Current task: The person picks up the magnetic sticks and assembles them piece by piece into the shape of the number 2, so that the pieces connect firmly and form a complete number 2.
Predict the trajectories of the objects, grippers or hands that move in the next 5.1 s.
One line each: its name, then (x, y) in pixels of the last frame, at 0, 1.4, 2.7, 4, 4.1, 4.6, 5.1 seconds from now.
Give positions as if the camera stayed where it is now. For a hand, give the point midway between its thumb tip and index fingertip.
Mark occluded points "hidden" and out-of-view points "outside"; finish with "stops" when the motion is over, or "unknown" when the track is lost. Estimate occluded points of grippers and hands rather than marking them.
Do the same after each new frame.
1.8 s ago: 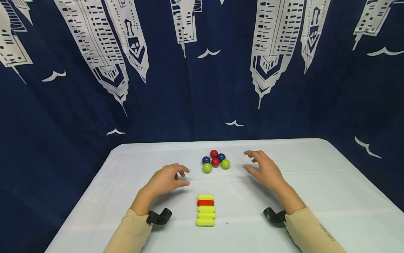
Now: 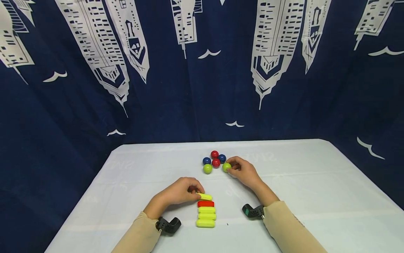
yellow magnetic stick: (205, 197) (211, 176) (214, 177) stops
green magnetic ball: (227, 167) (227, 173) stops
left hand: (206, 196) (212, 177) (216, 178) (212, 172) stops
right hand: (232, 166) (232, 172) (230, 176) stops

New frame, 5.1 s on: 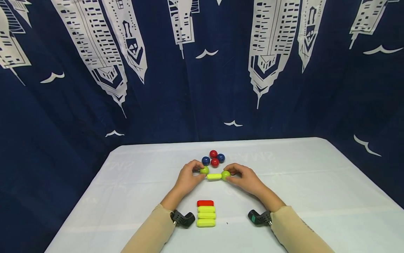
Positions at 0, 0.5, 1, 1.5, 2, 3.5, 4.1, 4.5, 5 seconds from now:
red magnetic stick: (205, 203) (205, 203) (205, 203) (205, 203) (205, 203) (205, 202) (205, 202) (206, 200) (218, 188)
right hand: (229, 174) (229, 174) (230, 174) (230, 173) (230, 172) (210, 198) (210, 201) (210, 200) (224, 190)

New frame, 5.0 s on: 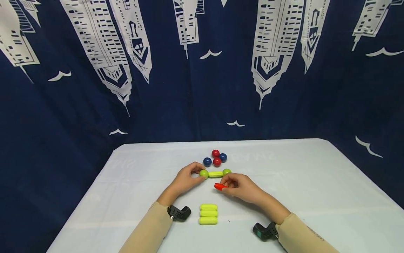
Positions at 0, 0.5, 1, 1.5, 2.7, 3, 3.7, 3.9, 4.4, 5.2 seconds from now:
red magnetic stick: (220, 187) (233, 181) (235, 179) (235, 179) (229, 184) stops
right hand: (226, 188) (239, 182) (241, 180) (239, 180) (232, 185) (232, 185) (233, 183) (235, 178) (238, 157) (227, 157)

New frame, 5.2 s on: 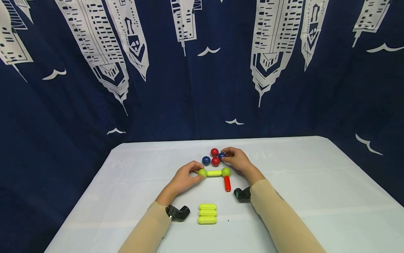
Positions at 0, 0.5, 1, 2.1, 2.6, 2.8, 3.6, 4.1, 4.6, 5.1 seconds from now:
blue magnetic ball: (222, 156) (223, 156) (226, 159) (230, 194) stops
left hand: (208, 172) (208, 172) (208, 172) (208, 173) (208, 173) (208, 174) (222, 164) (229, 169) stops
right hand: (226, 155) (227, 156) (230, 158) (234, 194) stops

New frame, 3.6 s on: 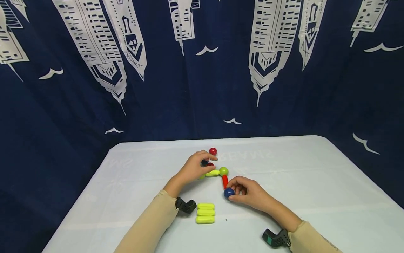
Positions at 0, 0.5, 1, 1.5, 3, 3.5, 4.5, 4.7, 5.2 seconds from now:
yellow magnetic stick: (206, 206) (206, 206) (206, 206) (206, 206) (207, 206) (206, 205) (212, 188) (214, 190) (215, 193)
left hand: (220, 164) (228, 168) (227, 170) (227, 168) (210, 206) (209, 207) (213, 190) (214, 190) (216, 192)

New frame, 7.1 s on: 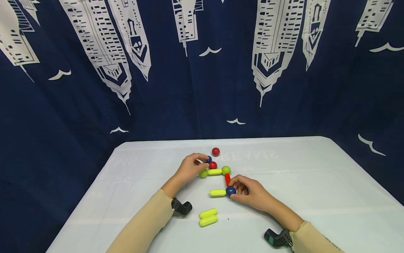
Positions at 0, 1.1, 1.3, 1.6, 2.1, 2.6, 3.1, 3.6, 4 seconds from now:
red magnetic ball: (213, 165) (213, 165) (212, 164) (206, 159) (202, 176) (204, 192) stops
left hand: (213, 162) (219, 164) (218, 161) (212, 158) (209, 175) (211, 191) (211, 192) (210, 190) (207, 188)

